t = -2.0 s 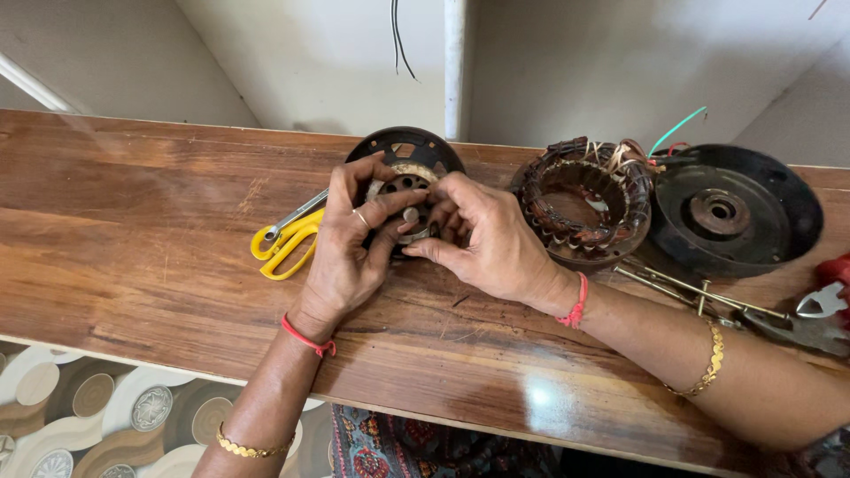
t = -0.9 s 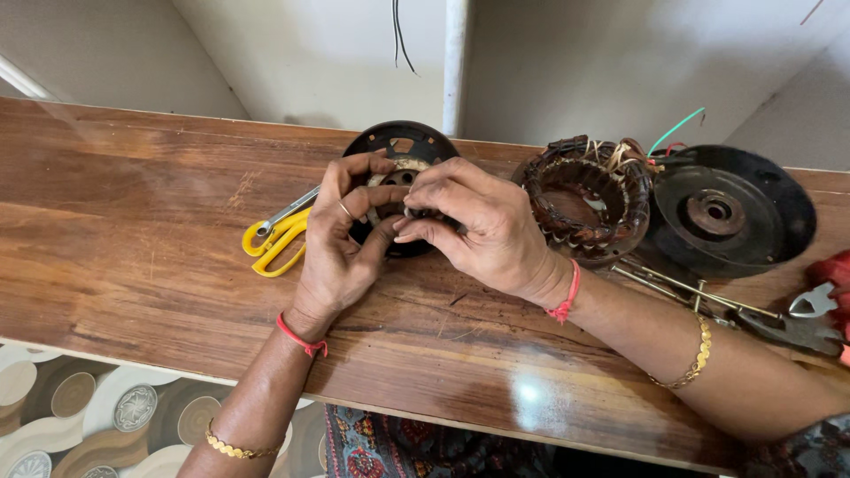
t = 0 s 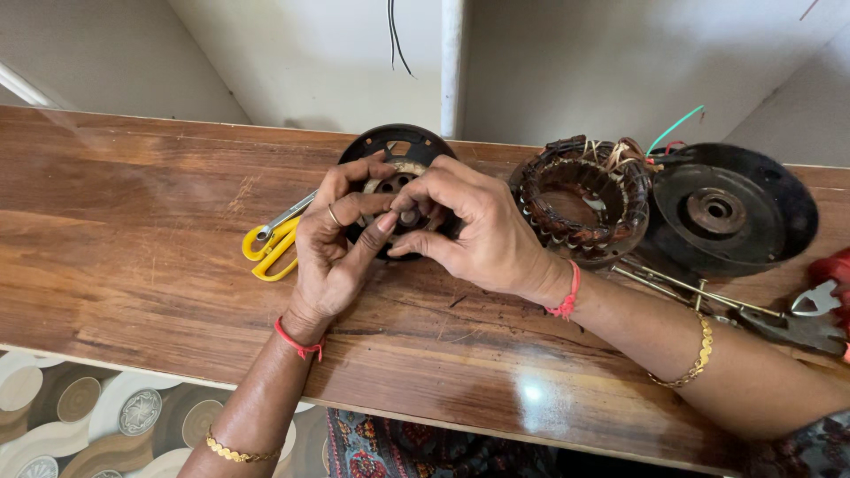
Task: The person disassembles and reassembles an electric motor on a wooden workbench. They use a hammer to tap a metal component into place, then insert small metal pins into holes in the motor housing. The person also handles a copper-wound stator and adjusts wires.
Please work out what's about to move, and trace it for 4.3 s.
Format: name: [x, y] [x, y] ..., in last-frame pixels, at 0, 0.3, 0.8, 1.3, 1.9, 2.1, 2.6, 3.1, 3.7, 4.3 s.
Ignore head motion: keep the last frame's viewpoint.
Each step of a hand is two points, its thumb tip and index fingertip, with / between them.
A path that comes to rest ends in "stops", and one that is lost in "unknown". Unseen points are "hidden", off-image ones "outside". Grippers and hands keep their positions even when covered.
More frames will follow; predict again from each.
round metal rotor with holes and shaft: [400, 198] [397, 199] [397, 201] [398, 202] [400, 206] [398, 205] [401, 208] [386, 211] stops
copper-wound stator: [583, 199] [583, 199] [583, 199] [583, 199] [583, 199] [583, 199] [583, 199] [583, 199] [563, 204] [559, 206]
left hand: [397, 220]/[400, 200] [398, 219]/[399, 205] [402, 228]/[399, 200] [413, 233]/[406, 198] [418, 233]/[397, 189] [408, 226]/[403, 198] [394, 227]/[408, 195] [486, 231]/[502, 175] [524, 162]/[505, 159] [531, 175]/[531, 185]
right hand: [393, 247]/[401, 207] [402, 234]/[404, 203] [408, 226]/[409, 212] [438, 206]/[429, 173] [436, 213]/[422, 183] [434, 215]/[422, 183] [430, 218]/[421, 183] [649, 135]/[645, 121] [663, 172]/[664, 154] [718, 182]/[718, 178]

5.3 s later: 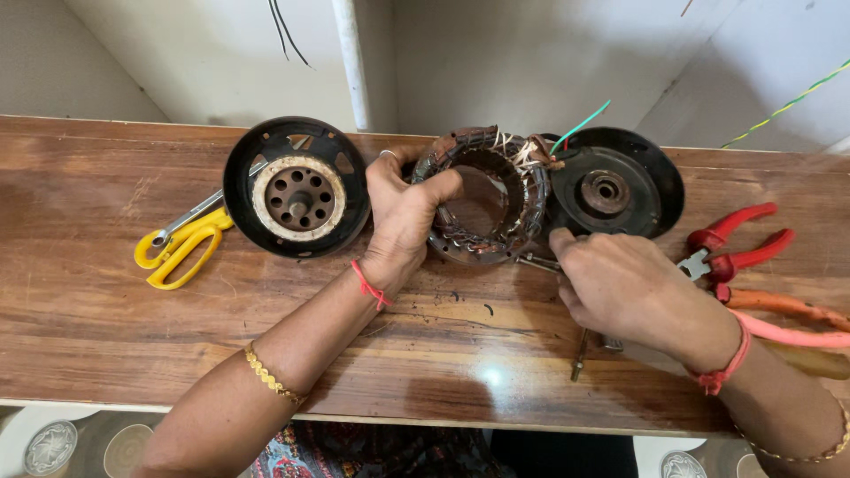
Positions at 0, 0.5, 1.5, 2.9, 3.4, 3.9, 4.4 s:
brown sandpaper piece: hidden [544, 240] [567, 235] [542, 224] [556, 239] [573, 189] [496, 228]
left hand: [452, 179]/[433, 150] [472, 203]/[450, 144] [495, 203]/[457, 140] [497, 204]/[459, 140] [497, 202]/[460, 139] [499, 203]/[460, 138] [503, 195]/[462, 135]
right hand: [575, 285]/[565, 247] [575, 268]/[560, 255] [579, 239]/[574, 223] [547, 225]/[543, 208] [549, 218]/[528, 233] [574, 198]/[563, 179] [517, 255]/[496, 238]

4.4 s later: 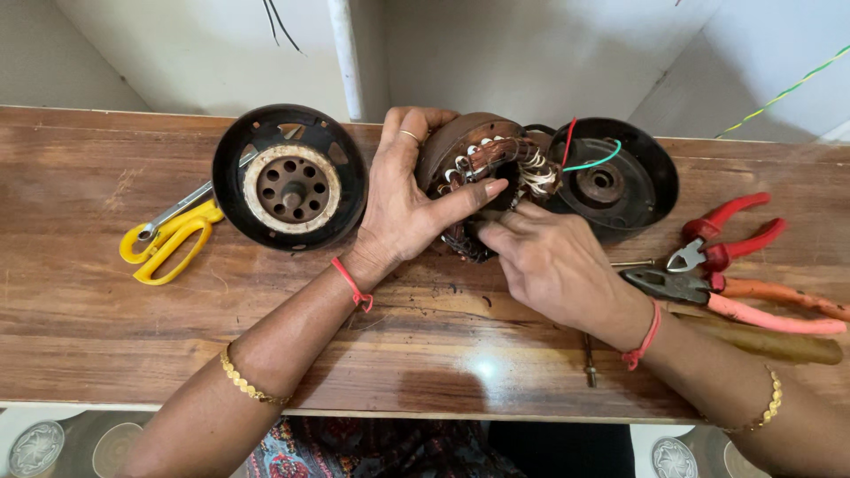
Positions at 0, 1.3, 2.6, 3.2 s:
right hand: [510, 247]/[488, 229] [515, 244]/[495, 227] [505, 250]/[498, 244] [506, 244]/[498, 244]

